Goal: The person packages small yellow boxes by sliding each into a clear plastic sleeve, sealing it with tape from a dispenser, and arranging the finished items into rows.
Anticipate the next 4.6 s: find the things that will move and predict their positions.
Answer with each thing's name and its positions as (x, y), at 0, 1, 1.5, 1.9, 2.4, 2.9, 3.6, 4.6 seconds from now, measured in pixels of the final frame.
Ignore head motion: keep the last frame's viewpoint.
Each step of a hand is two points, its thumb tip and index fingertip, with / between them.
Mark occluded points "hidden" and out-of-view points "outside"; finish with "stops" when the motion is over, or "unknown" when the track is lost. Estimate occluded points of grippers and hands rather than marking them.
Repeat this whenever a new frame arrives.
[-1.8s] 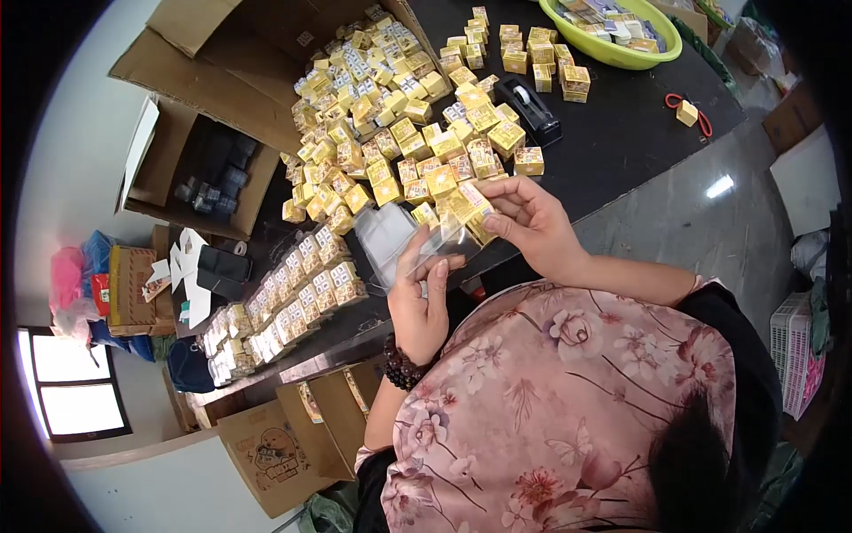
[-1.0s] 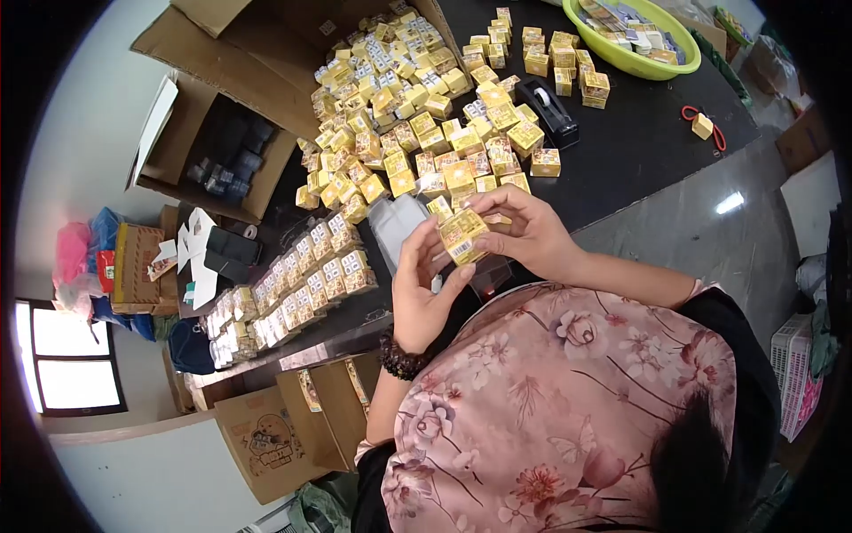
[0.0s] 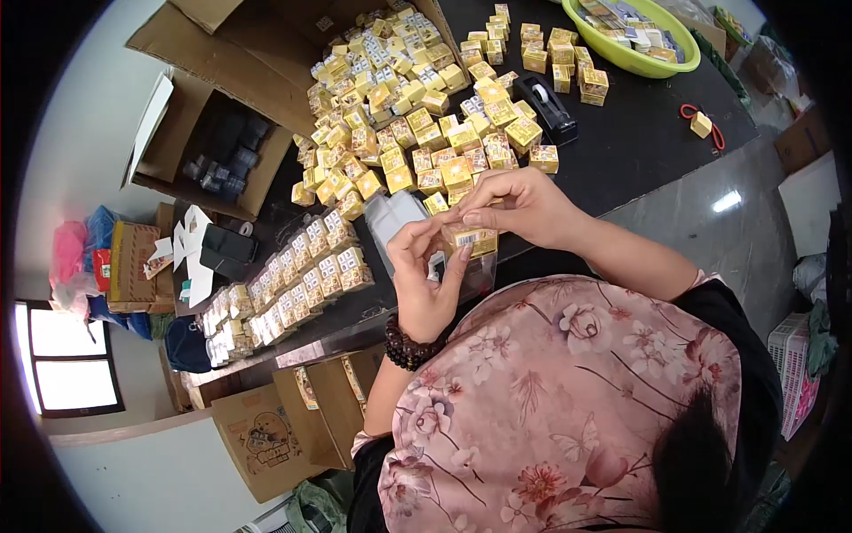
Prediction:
yellow box with barcode: (470, 237) (435, 222) (445, 204) (443, 217) (427, 279) (400, 293) (437, 257) (471, 273)
clear plastic sleeve: (473, 259) (457, 244) (446, 212) (444, 224) (448, 279) (399, 274) (442, 246) (470, 255)
small yellow box: hidden hidden hidden hidden hidden (441, 76) (446, 237) (469, 243)
left hand: (463, 249)/(427, 220) (419, 234)/(412, 221) (448, 236)/(450, 223) (448, 249)/(460, 238) (422, 293)/(411, 274) (405, 301)/(400, 254) (469, 258)/(424, 225) (481, 275)/(453, 211)
right hand: (471, 224)/(467, 222) (571, 119)/(570, 121) (513, 192)/(510, 197) (463, 225)/(478, 243) (469, 112)/(454, 105) (441, 91)/(438, 75) (468, 233)/(482, 230) (460, 217)/(463, 211)

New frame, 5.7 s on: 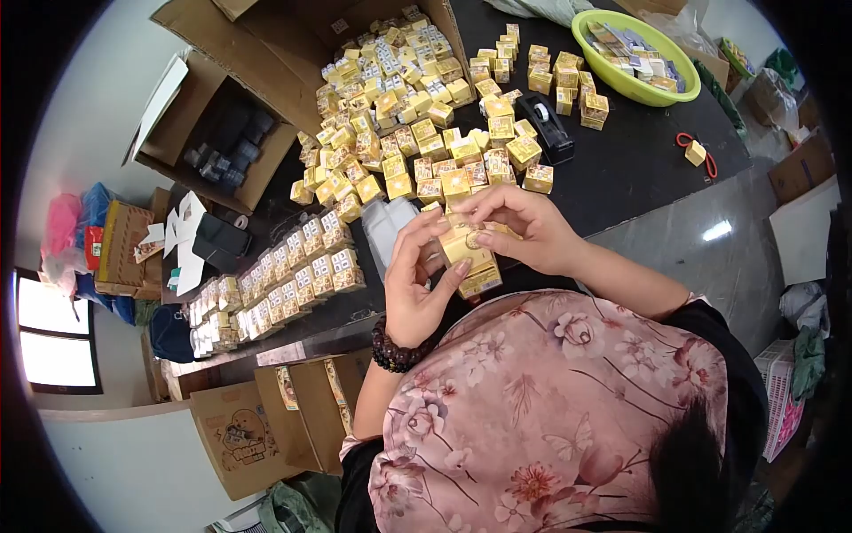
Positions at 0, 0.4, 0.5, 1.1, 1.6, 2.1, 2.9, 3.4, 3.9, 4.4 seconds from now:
yellow box with barcode: (478, 277) (452, 242) (454, 245) (469, 280) (469, 282) (467, 282) (467, 252) (452, 230) (436, 244) (445, 260)
clear plastic sleeve: (470, 256) (445, 231) (447, 234) (458, 258) (464, 261) (464, 261) (456, 233) (449, 218) (437, 231) (443, 248)
small yellow box: (465, 244) (444, 229) (447, 234) (453, 248) (462, 251) (462, 250) (448, 218) (448, 210) (438, 223) (441, 238)
left hand: (467, 266)/(446, 224) (453, 259)/(413, 216) (452, 257)/(409, 211) (457, 272)/(422, 239) (460, 267)/(427, 232) (452, 258)/(445, 233) (439, 228)/(421, 205) (453, 237)/(443, 222) (440, 259)/(450, 241) (442, 274)/(431, 255)
right hand: (481, 245)/(474, 222) (481, 254)/(485, 192) (478, 250)/(481, 184) (469, 260)/(465, 232) (467, 238)/(457, 228) (524, 177)/(516, 159) (569, 149)/(568, 152) (544, 177)/(541, 180) (461, 230)/(464, 239) (459, 238)/(474, 233)

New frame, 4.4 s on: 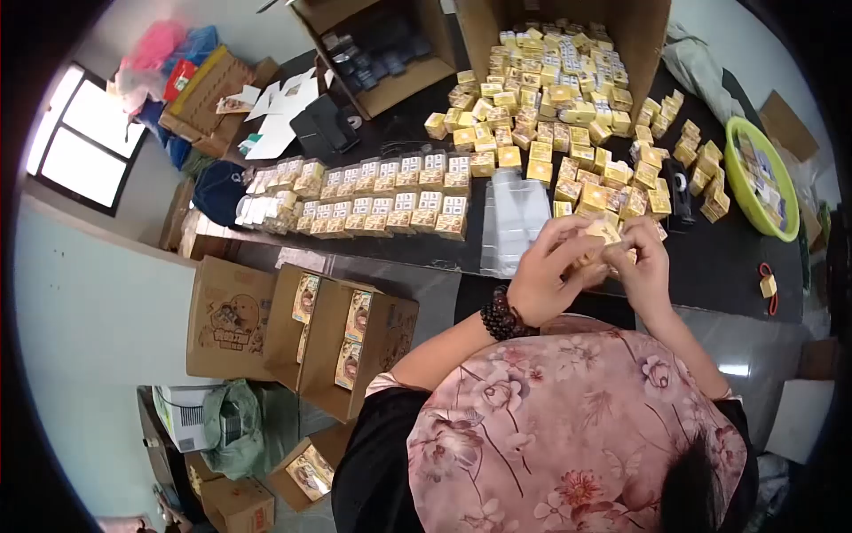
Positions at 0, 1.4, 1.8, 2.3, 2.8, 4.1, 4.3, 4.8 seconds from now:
clear plastic sleeve: hidden (509, 217) (574, 245) (565, 254) (554, 264) (577, 226) (584, 226) (598, 244)
yellow box with barcode: hidden hidden hidden hidden hidden (623, 215) (608, 219) (604, 229)
left hand: (592, 266)/(600, 245) (520, 220)/(496, 205) (547, 243)/(534, 226) (559, 277)/(551, 264) (562, 296)/(555, 289) (572, 246)/(574, 213) (575, 247)/(581, 216) (565, 273)/(563, 261)
right hand: (609, 245)/(623, 248) (612, 246)/(608, 237) (604, 236)/(592, 233) (575, 267)/(567, 260) (570, 293)/(562, 273) (630, 227)/(629, 194) (616, 232)/(618, 206) (619, 237)/(624, 209)

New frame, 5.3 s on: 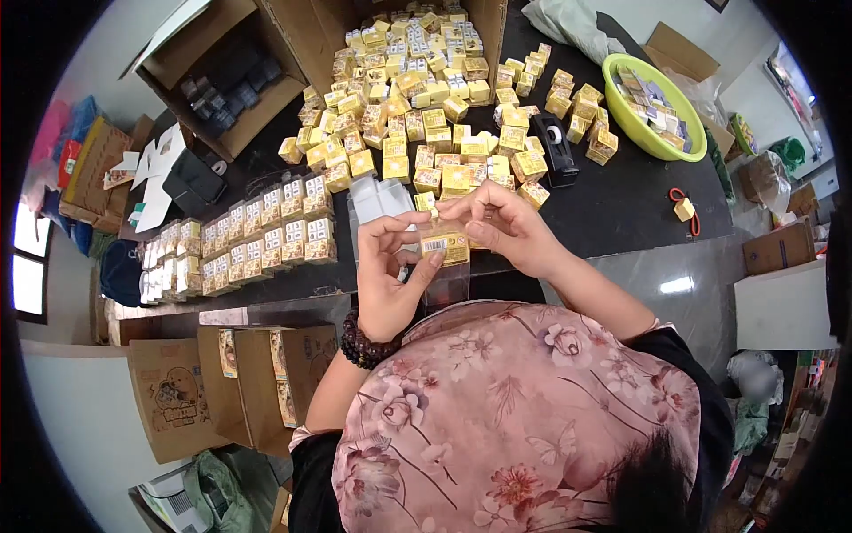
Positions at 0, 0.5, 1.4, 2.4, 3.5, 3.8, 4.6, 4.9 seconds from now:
clear plastic sleeve: (445, 263) (446, 267) (356, 293) (444, 252) (468, 276) stops
yellow box with barcode: (445, 245) (447, 256) (352, 305) (436, 267) (474, 301) stops
small yellow box: hidden hidden (474, 90) (452, 238) (464, 264) stops
left hand: (441, 258)/(415, 222) (440, 263)/(430, 228) (354, 326)/(361, 281) (465, 271)/(434, 208) (450, 260)/(465, 225) (476, 283)/(469, 225) (462, 253)/(474, 240) (459, 252)/(470, 241)
right hand: (462, 239)/(453, 219) (463, 241)/(449, 236) (477, 102)/(476, 79) (487, 259)/(477, 242) (472, 260)/(475, 246) (474, 257)/(470, 243) (548, 187)/(544, 179) (569, 162)/(568, 163)

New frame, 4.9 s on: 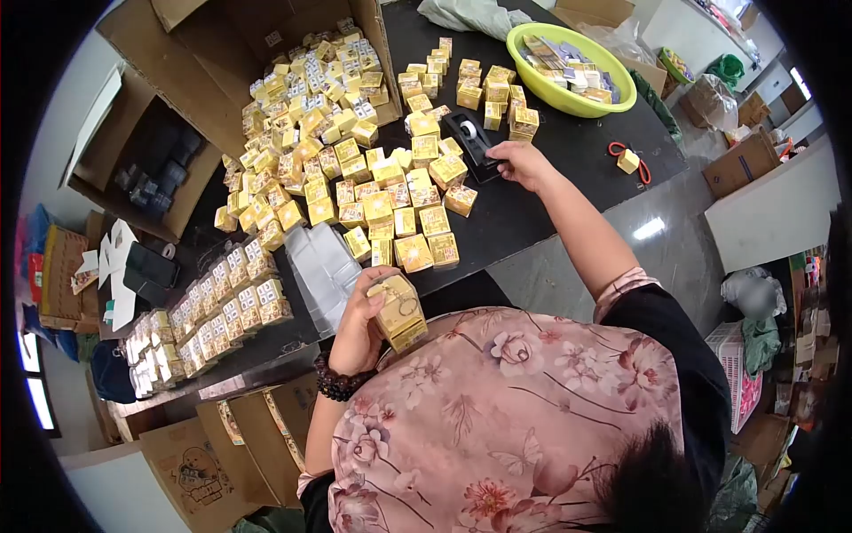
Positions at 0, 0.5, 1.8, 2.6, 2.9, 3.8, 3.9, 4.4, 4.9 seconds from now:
clear plastic sleeve: (398, 312) (383, 289) (392, 280) (347, 270) (335, 281) hidden hidden hidden hidden
yellow box with barcode: (407, 333) (393, 305) (408, 296) (371, 279) (352, 290) hidden hidden hidden hidden
small yellow box: (394, 301) (378, 278) (381, 267) (332, 262) (321, 271) hidden hidden hidden hidden
clear plastic sleeve: hidden hidden hidden hidden hidden hidden (302, 276) (301, 267) (358, 276)
left hand: (380, 292)/(395, 273) (378, 283)/(371, 254) (334, 257)/(383, 237) (287, 278)/(329, 234) (293, 288)/(328, 253) (218, 276)/(212, 274) (300, 265)/(278, 260) (302, 271)/(288, 274) (350, 277)/(319, 254)
right hand: (489, 153)/(488, 154) (491, 178)/(490, 179) (483, 149)/(484, 153) (399, 273)/(402, 278) (367, 290)/(388, 295) (382, 269)/(394, 271) (379, 274)/(392, 274) (393, 281)/(407, 280) (386, 277)/(390, 284)

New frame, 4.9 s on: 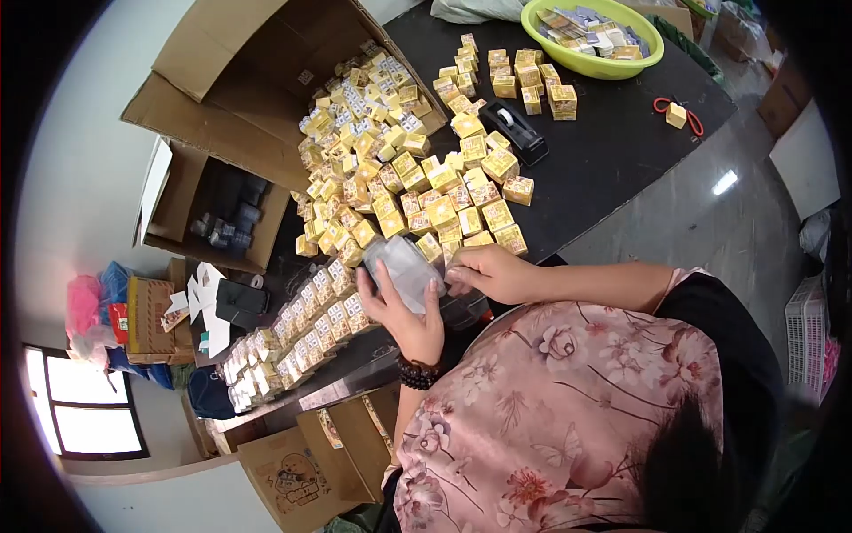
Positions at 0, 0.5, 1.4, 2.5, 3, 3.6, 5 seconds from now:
clear plastic sleeve: (423, 280) (452, 299) (399, 280) (390, 292) (396, 285) (399, 265) (439, 294)
yellow box with barcode: (441, 212) (441, 212) (424, 202) (424, 240) (426, 239) (402, 243) (435, 272)
left hand: (418, 281)/(385, 266) (460, 319)/(453, 314) (406, 303)/(394, 279) (412, 303)/(390, 269) (410, 303)/(391, 273) (432, 312)/(417, 273) (438, 289)/(397, 266)
right hand: (451, 277)/(457, 283) (471, 313)/(449, 296) (428, 210)/(409, 184) (437, 249)/(414, 213) (447, 248)/(425, 224) (429, 245)/(420, 208) (436, 268)/(427, 261)

